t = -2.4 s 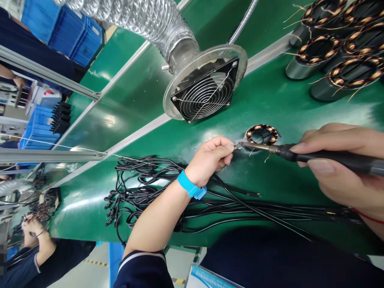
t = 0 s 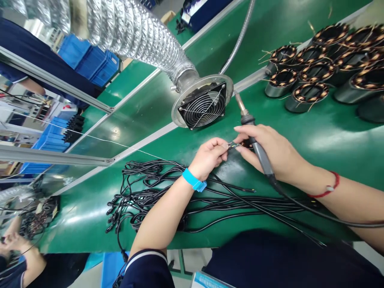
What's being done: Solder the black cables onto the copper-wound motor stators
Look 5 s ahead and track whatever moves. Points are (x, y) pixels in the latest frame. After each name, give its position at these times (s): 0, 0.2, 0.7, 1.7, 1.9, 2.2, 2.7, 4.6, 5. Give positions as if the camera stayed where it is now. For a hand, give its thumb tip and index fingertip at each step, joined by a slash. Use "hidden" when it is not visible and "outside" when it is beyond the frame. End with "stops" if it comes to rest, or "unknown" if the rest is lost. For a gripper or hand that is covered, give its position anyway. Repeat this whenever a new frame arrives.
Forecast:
soldering iron: (256, 142) (255, 140) (254, 142) (285, 156) (292, 159) (303, 165) (262, 147) (284, 164) (276, 156)
black power cable: (227, 147) (226, 147) (218, 153) (233, 161) (235, 162) (235, 162) (226, 153) stops
thin silver solder wire: (125, 146) (122, 144) (124, 142) (132, 155) (137, 157) (140, 156) (135, 151) (144, 152) (144, 152)
left hand: (230, 143)/(226, 148) (224, 142)/(220, 145) (226, 151)/(226, 156) (239, 158)/(235, 160) (241, 159)/(236, 162) (240, 160)/(236, 162) (228, 151)/(227, 153) (231, 148)/(228, 151) (232, 148)/(229, 151)

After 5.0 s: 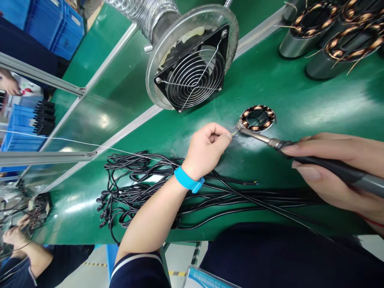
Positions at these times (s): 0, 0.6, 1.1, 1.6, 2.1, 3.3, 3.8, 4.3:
soldering iron: (300, 148) (285, 131) (281, 124) (272, 129) (271, 133) (274, 126) (343, 117) (332, 163)
copper-wound motor stator: (257, 119) (253, 123) (251, 120) (247, 122) (248, 123) (248, 121) (258, 118) (258, 118)
black power cable: (224, 138) (226, 139) (222, 140) (224, 144) (224, 141) (222, 142) (226, 143) (232, 143)
thin silver solder wire: (114, 149) (107, 146) (104, 146) (99, 136) (98, 147) (103, 140) (105, 145) (113, 143)
left hand: (231, 135)/(227, 139) (230, 135)/(227, 138) (229, 136)/(229, 139) (236, 132)/(239, 137) (222, 136)/(238, 132) (225, 137)/(229, 141) (228, 138)/(231, 142) (228, 137)/(233, 142)

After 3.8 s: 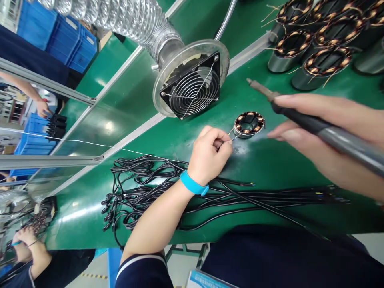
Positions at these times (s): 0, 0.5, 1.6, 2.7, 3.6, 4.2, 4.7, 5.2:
soldering iron: (312, 124) (310, 162) (291, 132) (260, 136) (282, 116) (261, 138) (351, 69) (262, 146)
copper-wound motor stator: (248, 125) (248, 125) (246, 126) (248, 138) (165, 127) stops
copper-wound motor stator: (322, 68) (322, 68) (322, 68) (322, 68) (322, 68) (322, 68) (318, 68) (245, 139)
black power cable: (219, 145) (221, 145) (222, 145) (229, 140) (174, 143) stops
thin silver solder wire: (116, 148) (124, 146) (119, 146) (114, 151) (87, 160) (107, 149) (110, 143) (103, 150)
left hand: (225, 142)/(227, 146) (225, 142)/(229, 146) (225, 140)/(228, 145) (243, 132)/(229, 141) (148, 117)/(154, 118) (232, 148)/(226, 141) (230, 152)/(225, 156) (222, 129)/(219, 144)
right hand: (276, 129)/(264, 106) (291, 160)/(283, 159) (261, 129)/(242, 114) (244, 142)/(228, 126) (255, 122)/(248, 104) (239, 142)/(228, 129) (307, 76)/(308, 59) (247, 145)/(239, 135)

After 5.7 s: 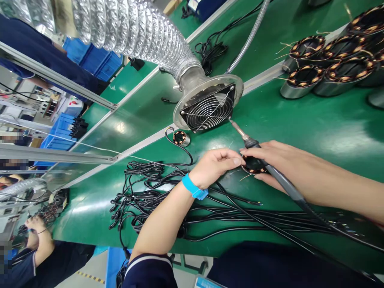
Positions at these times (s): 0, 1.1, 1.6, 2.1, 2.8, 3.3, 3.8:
soldering iron: (267, 166) (276, 157) (281, 151) (287, 151) (299, 151) (285, 166) (303, 162)
copper-wound motor stator: (254, 164) (259, 156) (259, 151) stops
black power cable: (241, 198) (241, 198) (241, 200) (249, 164) (245, 164) (239, 171) (242, 172)
thin silver solder wire: (127, 154) (129, 147) (133, 144) (113, 134) (132, 145) (131, 141) (126, 146)
left hand: (257, 160)/(238, 162) (247, 170)/(242, 172) (246, 202)/(242, 196) (248, 165)/(246, 171) (245, 166)/(240, 174) (250, 171)/(240, 178) (251, 168)/(243, 181)
right hand: (255, 166)/(239, 156) (258, 161)/(245, 144) (261, 156)/(249, 137) unknown

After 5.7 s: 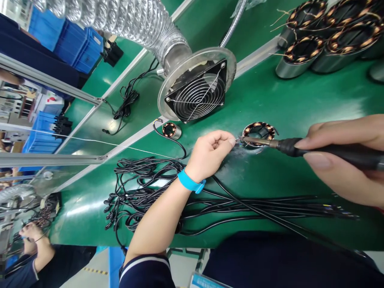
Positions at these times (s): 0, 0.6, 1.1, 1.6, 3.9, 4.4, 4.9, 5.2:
soldering iron: hidden hidden (305, 132) (282, 141) hidden (311, 170) (306, 153) (286, 147)
thin silver solder wire: (119, 146) (122, 145) (121, 145) (117, 146) (124, 159) (128, 158) (126, 158) (121, 156)

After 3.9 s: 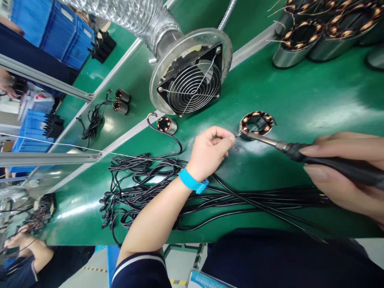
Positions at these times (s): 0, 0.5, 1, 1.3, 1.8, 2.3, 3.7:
soldering iron: hidden (310, 159) (306, 140) (285, 135) (269, 137) (277, 132) (313, 169)
copper-wound motor stator: (256, 126) (256, 126) (256, 126) (255, 127) (250, 128) (251, 127) (249, 128)
black power cable: (228, 141) (228, 140) (228, 140) (228, 140) (231, 140) (235, 141) (218, 141)
thin silver solder wire: (115, 154) (120, 153) (118, 152) (112, 151) (106, 150) (98, 134) (113, 148)
left hand: (237, 136)/(230, 140) (236, 135)/(229, 139) (240, 134)/(230, 138) (235, 136)/(231, 138) (238, 136)/(232, 140) (243, 139)/(245, 141) (228, 138)/(227, 141)

